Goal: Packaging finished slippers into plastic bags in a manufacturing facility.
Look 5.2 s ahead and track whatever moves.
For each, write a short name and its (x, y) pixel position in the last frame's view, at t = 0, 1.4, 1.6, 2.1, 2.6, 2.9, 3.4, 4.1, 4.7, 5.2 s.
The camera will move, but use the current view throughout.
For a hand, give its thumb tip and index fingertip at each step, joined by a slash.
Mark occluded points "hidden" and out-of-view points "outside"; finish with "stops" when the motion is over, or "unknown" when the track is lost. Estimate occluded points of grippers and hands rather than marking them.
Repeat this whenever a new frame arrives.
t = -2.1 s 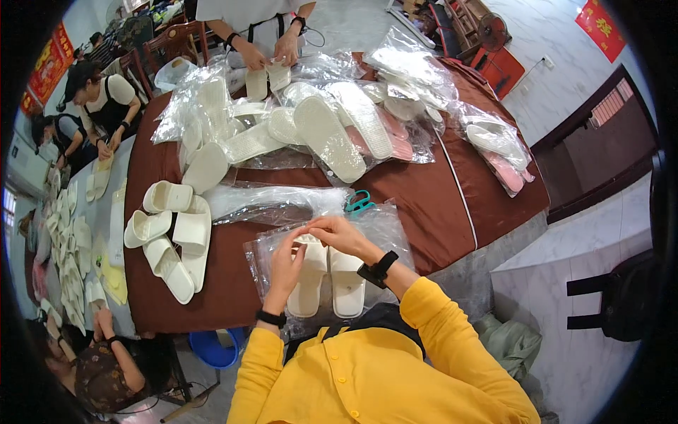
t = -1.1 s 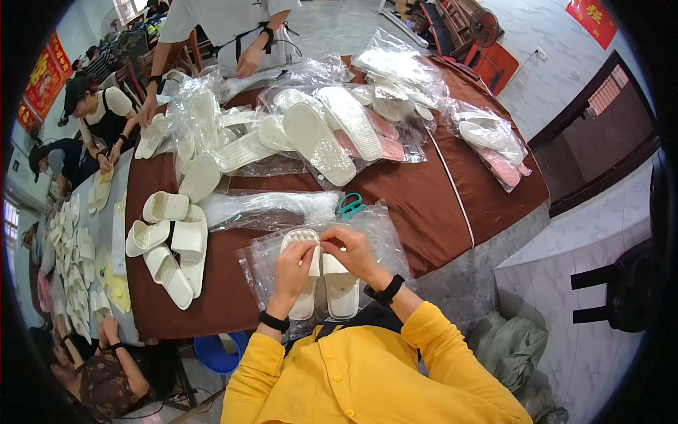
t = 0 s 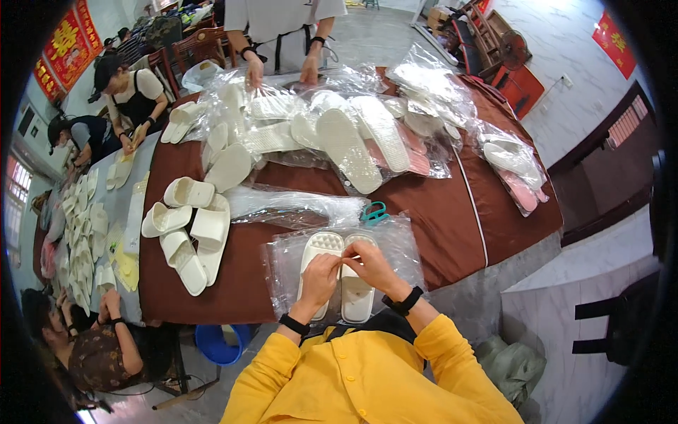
clear plastic bag: (521, 191) (521, 191) (521, 191) (521, 191) (508, 180) (483, 148) (368, 157) (108, 199) (94, 193) (84, 135)
pink slipper: (521, 193) (521, 193) (521, 193) (521, 193) (496, 191) (457, 165) (341, 169) (147, 185) (165, 183) (196, 231)
pink slipper: (540, 196) (540, 196) (540, 196) (540, 196) (521, 181) (471, 146) (374, 158) (193, 196) (147, 212) (170, 223)
clear plastic bag: (506, 155) (506, 155) (506, 155) (506, 155) (493, 148) (468, 113) hidden hidden hidden hidden
white slipper: hidden (505, 158) (505, 158) (505, 158) (487, 151) hidden hidden hidden hidden hidden
clear plastic bag: hidden hidden (530, 151) (530, 151) (521, 148) (507, 152) (468, 163) stops
left hand: (339, 264)/(341, 262) (322, 302)/(320, 273) (331, 315)/(333, 280) (305, 321)/(315, 289) (311, 319)/(319, 289) (313, 319)/(317, 289) (332, 316)/(334, 283) (352, 305)/(346, 273) unknown
right hand: (345, 260)/(348, 255) (360, 279)/(371, 242) (403, 253)/(396, 245) (534, 202)/(541, 215) (514, 188)/(520, 182) (468, 190)/(468, 170) (366, 176)/(356, 165) (104, 161)/(111, 160) (75, 146)/(74, 146) (63, 141)/(64, 131)

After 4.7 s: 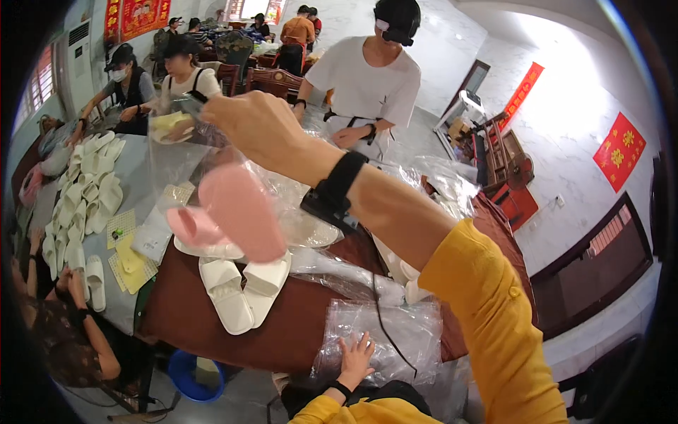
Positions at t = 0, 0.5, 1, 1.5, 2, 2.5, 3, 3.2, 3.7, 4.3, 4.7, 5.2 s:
clear plastic bag: (207, 185) (343, 146) (422, 336) (363, 345) (371, 348) (375, 342) stops
pink slipper: (242, 210) (247, 269) stops
pink slipper: (196, 226) (209, 247) stops
clear plastic bag: hidden hidden (424, 268) (424, 268) (424, 268) (424, 268) (424, 268) (424, 268) (415, 272) (432, 257) (278, 254) (236, 241)
white slipper: hidden hidden (421, 253) (421, 253) (421, 253) (421, 253) (421, 253) (421, 253) (410, 257) (420, 247) (250, 257) (195, 241)
white slipper: hidden hidden (428, 282) (428, 282) (428, 282) (428, 282) (428, 282) (428, 282) (418, 287) (453, 262) (319, 264) (249, 237)
right hand: (220, 118)/(214, 115) (375, 147)/(357, 129) (432, 379)/(416, 370) (418, 330)/(414, 325) (415, 335)/(418, 324) (396, 385)/(392, 352) (405, 377)/(400, 347) (418, 345)/(423, 319) (449, 254)/(448, 249) (462, 213)/(458, 210) (332, 214)/(328, 174) (285, 226)/(288, 216)

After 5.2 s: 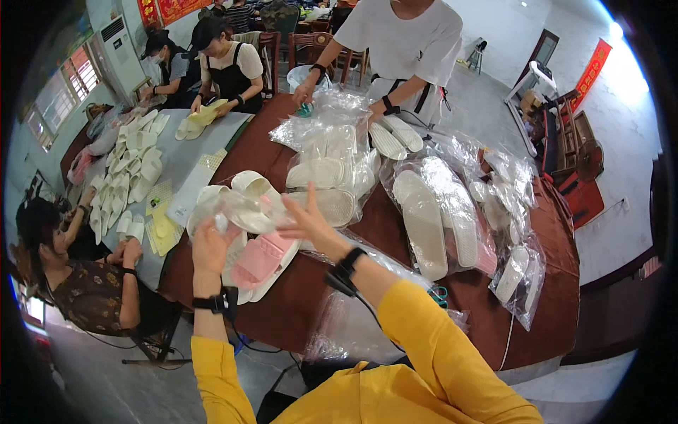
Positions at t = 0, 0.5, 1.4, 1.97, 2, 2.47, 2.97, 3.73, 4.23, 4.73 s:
clear plastic bag: (249, 212) (316, 271) (383, 345) (383, 342) (383, 342) (391, 331) stops
white slipper: (210, 210) (212, 254) (212, 254) (212, 254) (212, 254) (212, 254) hidden hidden hidden hidden
clear plastic bag: (519, 278) (519, 278) (519, 278) (519, 278) (519, 278) (519, 278) (521, 284) (518, 294) (442, 212) (406, 186)
white slipper: (512, 273) (512, 273) (512, 273) (512, 273) (512, 273) (512, 273) (509, 277) (504, 293) (421, 222) (276, 210)
white slipper: (533, 284) (533, 284) (533, 284) (533, 284) (533, 284) (533, 284) (532, 288) (525, 298) (435, 190) (264, 174)
left hand: (205, 219)/(216, 205) (350, 342)/(353, 327) (344, 359)/(352, 333) (355, 375)/(383, 344) (350, 375)/(379, 344) (331, 364)/(365, 353) (339, 362)/(361, 343) (349, 357)/(367, 340) (356, 335)/(362, 320) (332, 322)/(334, 309)
right hand: (288, 201)/(305, 188) (371, 228)/(354, 214) (430, 338)/(426, 321) (427, 339)/(430, 317) (427, 342)/(432, 317) (414, 380)/(406, 361) (509, 302)/(504, 303) (505, 309)/(511, 305) (490, 259)/(480, 225) (403, 227)/(395, 160)

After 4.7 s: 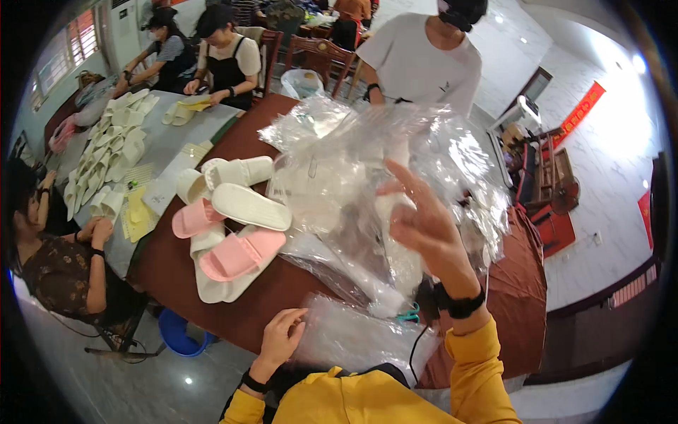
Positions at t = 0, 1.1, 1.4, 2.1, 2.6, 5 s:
clear plastic bag: (392, 196) (348, 351) (357, 348) (358, 338) stops
clear plastic bag: (426, 227) (426, 227) (426, 227) (426, 227) (424, 228) (235, 129)
white slipper: (432, 236) (432, 236) (432, 236) (432, 236) (430, 234) (250, 145)
white slipper: (394, 238) (394, 238) (394, 238) (394, 238) (394, 240) (213, 109)
left hand: (303, 327)/(305, 314) (324, 324)/(329, 309) (317, 392)/(355, 373) (300, 362)/(333, 369) (326, 355)/(336, 346) (205, 297)/(199, 286)
right hand: (394, 234)/(388, 170) (389, 379)/(406, 349) (384, 386)/(404, 356) (386, 392)/(391, 361) (438, 269)/(427, 273) (235, 59)/(244, 63)

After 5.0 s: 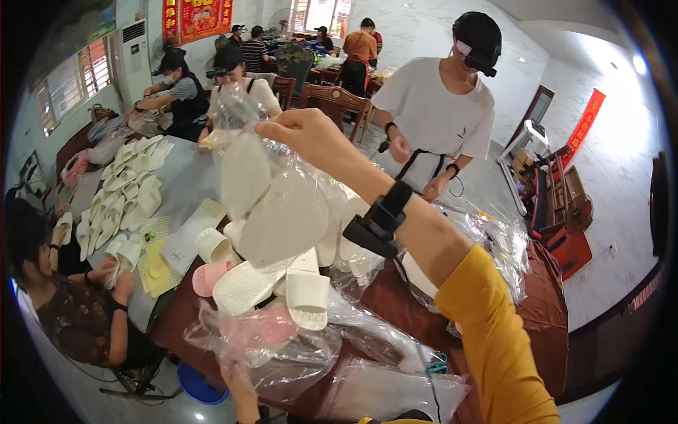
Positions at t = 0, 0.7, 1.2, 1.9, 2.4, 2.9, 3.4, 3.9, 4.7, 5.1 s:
clear plastic bag: (270, 201) (291, 318) (287, 319) (259, 298) (346, 327) (355, 350) (353, 347) (362, 345) (372, 362) (386, 369)
white slipper: (286, 217) (329, 305) (304, 297) (265, 282) (261, 277) stops
white slipper: (244, 175) (268, 321) (275, 316) (210, 266) (212, 273) stops
left hand: (240, 360)/(233, 349) (276, 363)/(265, 349) (260, 372)/(250, 350) (202, 339)/(200, 321) (281, 364)/(271, 343) (279, 359)/(276, 344) (289, 367)/(276, 346) (262, 358)/(250, 340) (380, 411)/(399, 401) (377, 422)/(393, 411)
right hand: (271, 134)/(279, 137) (228, 220)/(221, 210) (324, 340)/(332, 305) (227, 208)/(218, 167) (407, 311)/(400, 293) (417, 373)/(419, 345) (405, 358)/(414, 343) (444, 355)/(436, 324) (436, 351)/(430, 343) (440, 369)/(459, 338)

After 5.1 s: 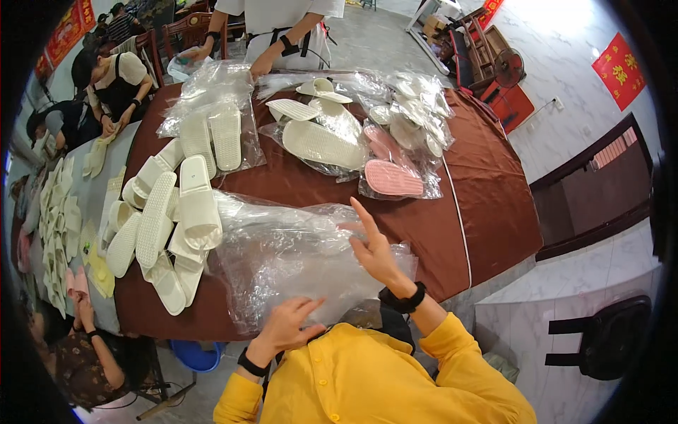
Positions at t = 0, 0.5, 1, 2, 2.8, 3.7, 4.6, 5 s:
clear plastic bag: (297, 260) (350, 291) (331, 306) (336, 286) stops
clear plastic bag: (396, 167) (396, 167) (396, 167) (396, 167) (403, 168) (66, 173) (368, 188) (383, 230)
pink slipper: (393, 179) (393, 179) (393, 179) (393, 179) (401, 181) (110, 185) (219, 203) (219, 203)
pink slipper: (386, 146) (386, 146) (386, 146) (386, 146) (387, 153) (173, 190) (212, 164) (212, 164)
left hand: (318, 324)/(327, 306) (308, 329)/(308, 302) (297, 323)/(302, 293) (307, 337)/(332, 310) (304, 319)/(310, 303) (216, 272)/(205, 255) (277, 275)/(240, 229) (300, 270)/(299, 241)
right hand: (355, 241)/(360, 198) (429, 264)/(426, 235) (392, 297)/(392, 270) (384, 327)/(367, 306) (378, 178)/(375, 158) (57, 83)/(57, 90) (452, 227)/(441, 205) (454, 275)/(454, 257)

